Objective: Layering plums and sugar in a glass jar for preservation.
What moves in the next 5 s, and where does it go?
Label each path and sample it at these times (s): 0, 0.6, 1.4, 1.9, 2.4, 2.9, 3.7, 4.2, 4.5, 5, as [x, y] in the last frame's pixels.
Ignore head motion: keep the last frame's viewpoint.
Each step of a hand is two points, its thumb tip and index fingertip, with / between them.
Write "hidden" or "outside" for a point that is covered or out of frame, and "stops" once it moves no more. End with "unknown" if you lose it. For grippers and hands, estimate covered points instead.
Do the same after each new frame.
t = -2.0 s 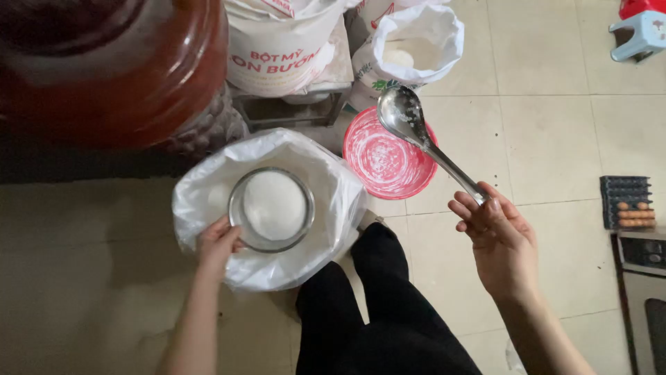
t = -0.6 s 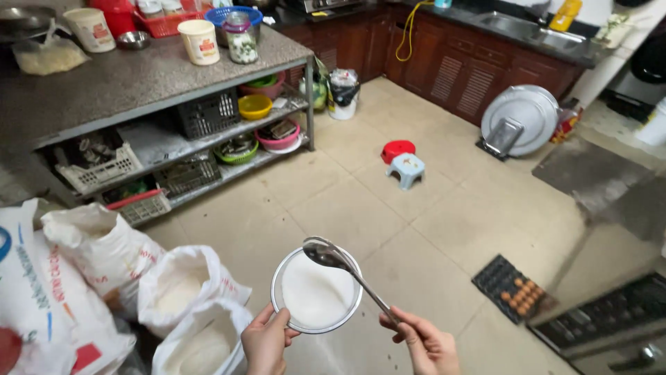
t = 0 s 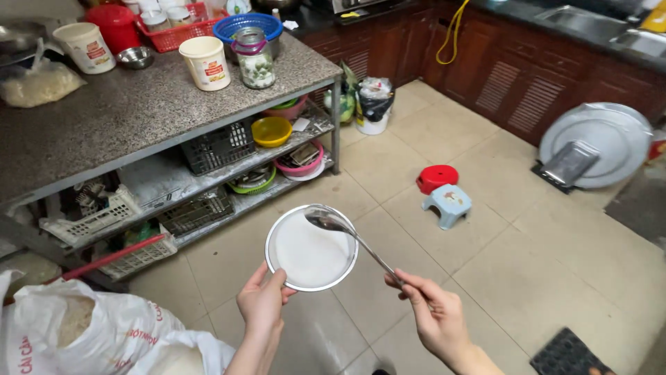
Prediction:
steel bowl of sugar: [311, 248] [264, 124] [239, 65] [229, 49] [202, 55] [206, 52] [220, 45] [219, 47] [210, 45] [202, 50]
large metal spoon: [356, 237] [293, 100] [263, 59] [261, 30] [266, 27] [262, 25] [241, 51] [251, 37] [265, 33] [268, 54]
left hand: [281, 276]/[271, 263] [240, 123]/[225, 122] [215, 53]/[204, 57] [213, 35]/[201, 41] [190, 39]/[182, 45] [190, 37]/[184, 40] [198, 29]/[190, 32] [196, 30]/[189, 32] [189, 27]/[187, 30] [182, 32]/[178, 35]
right hand: [407, 291]/[397, 273] [319, 86]/[312, 80] [280, 17]/[278, 25] outside outside outside [253, 3]/[250, 11] outside/[264, 3] outside/[278, 5] [289, 25]/[277, 28]

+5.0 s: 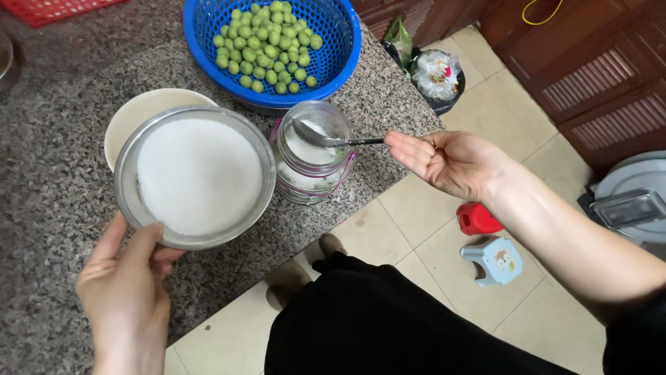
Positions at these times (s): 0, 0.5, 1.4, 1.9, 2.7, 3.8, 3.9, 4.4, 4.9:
steel bowl of sugar: [195, 177] [204, 212] [133, 293] [125, 284] stops
large metal spoon: [339, 141] [340, 153] [153, 267] stops
glass jar with purple handle: [311, 154] [311, 154] [311, 154] [311, 154] [330, 137] [343, 159] [351, 132] [347, 173] [342, 144]
left hand: [153, 232]/[132, 208] [156, 269]/[139, 246] [122, 348]/[110, 342] [120, 354]/[133, 341] [284, 166]/[289, 169] [310, 168]/[321, 163] [309, 171]/[321, 167] [295, 187]/[305, 184] [294, 189]/[303, 190]
right hand: [428, 136]/[396, 138] [433, 161]/[401, 156] [294, 263]/[287, 261] [371, 137]/[365, 128] [357, 101]/[332, 81] [387, 106]/[359, 86] [395, 76]/[369, 55] [391, 113]/[360, 95] [385, 90]/[365, 80]

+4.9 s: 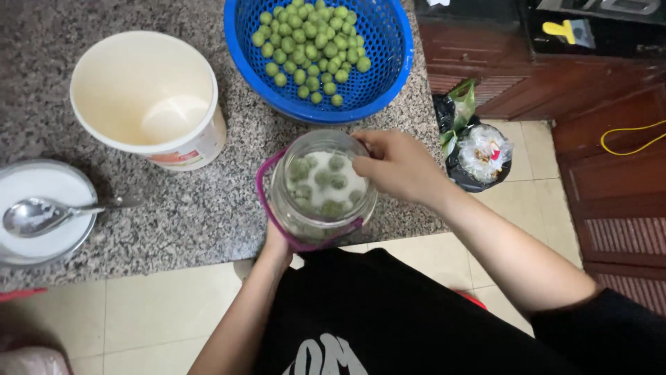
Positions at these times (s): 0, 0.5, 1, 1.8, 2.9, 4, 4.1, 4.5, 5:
glass jar with purple handle: [317, 187] [306, 182] [298, 177] [312, 174] stops
left hand: [253, 206]/[267, 209] [257, 182]/[271, 191] [253, 181]/[263, 190] [235, 214]/[229, 210] [330, 152]/[318, 157] [364, 172]/[356, 171] [360, 179]/[350, 175] [337, 188]/[324, 159] [291, 209]/[276, 179]
right hand: [356, 168]/[348, 144] [343, 169]/[337, 142] [334, 160]/[322, 137] [311, 140]/[314, 131] [459, 170]/[469, 125] [428, 147]/[421, 138] [432, 142]/[425, 131] [393, 191]/[368, 162] [338, 251]/[300, 213]

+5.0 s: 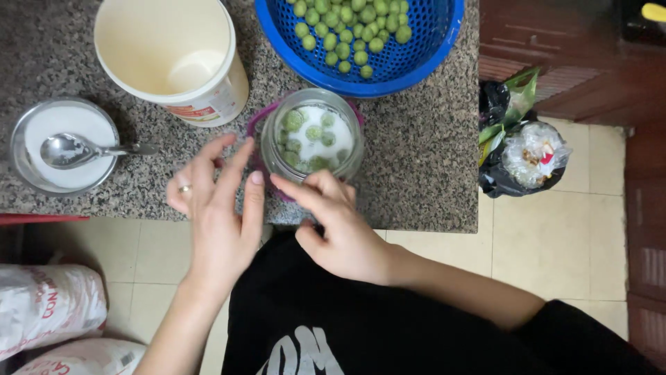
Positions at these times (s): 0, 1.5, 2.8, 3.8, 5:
handful of green plums: hidden outside outside [341, 145] [327, 134]
left hand: [261, 176]/[253, 142] [357, 13]/outside [358, 18]/outside [318, 148]/[304, 106] [262, 204]/[233, 152]
right hand: [310, 229]/[275, 182] [389, 31]/outside outside [313, 136]/[338, 110] [254, 139]/[243, 138]

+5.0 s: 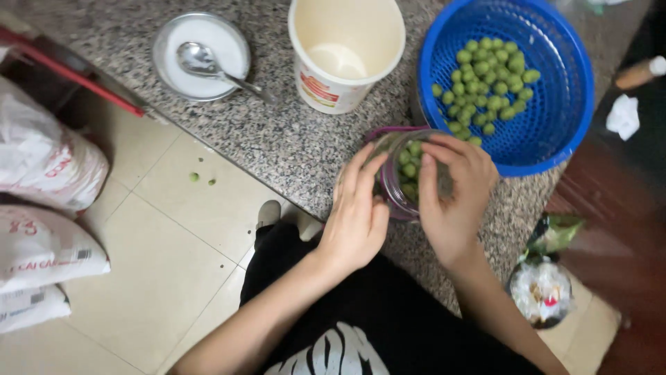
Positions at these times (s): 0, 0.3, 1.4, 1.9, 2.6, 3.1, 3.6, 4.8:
single green plum: [194, 177] [194, 177] [105, 223] [128, 228] [311, 268] hidden hidden hidden
single green plum: [212, 182] [212, 182] [207, 210] [233, 218] [418, 281] hidden hidden hidden
left hand: [377, 203]/[386, 151] [281, 247]/[278, 208] [116, 235]/[111, 223] [126, 232]/[129, 237] [326, 261]/[338, 231] [445, 172]/[460, 167] [475, 135]/[497, 127] [533, 151]/[596, 90]
right hand: [427, 154]/[421, 149] [357, 215]/[353, 211] [205, 226]/[203, 214] [198, 211]/[206, 216] [397, 269]/[424, 263] [574, 245]/[577, 234] [554, 186]/[579, 159] [533, 142]/[591, 105]

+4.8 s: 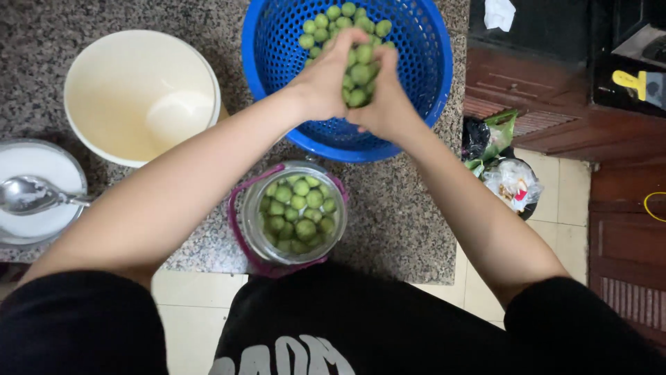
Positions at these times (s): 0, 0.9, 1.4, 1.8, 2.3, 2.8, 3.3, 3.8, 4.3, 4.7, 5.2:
steel bowl of sugar: [32, 193] [32, 193] [32, 193] [32, 193] [16, 188] [53, 177] [35, 242] [93, 269] [153, 295] [188, 310] [203, 273]
large metal spoon: [52, 197] [52, 197] [52, 197] [52, 197] [57, 192] [90, 181] [56, 238] [71, 289] [238, 274] [275, 253] [351, 205]
handful of green plums: [360, 73] [293, 223] [282, 218] stops
left hand: [351, 119]/[364, 43] [253, 260]/[278, 208] [159, 234]/[168, 199] [47, 251]/[33, 232] outside/[22, 231] [30, 226]/[34, 223] outside [16, 348]/[29, 302] outside/[101, 344] outside/[139, 362] outside/[147, 321]
right hand: [343, 113]/[367, 58] [302, 253]/[291, 213] [284, 245]/[282, 241] [249, 237]/[247, 223] [228, 229]/[267, 238] [71, 271]/[120, 239] [65, 235]/[89, 224] outside [270, 295]/[249, 293] [335, 286]/[310, 277] [438, 255]/[409, 241]

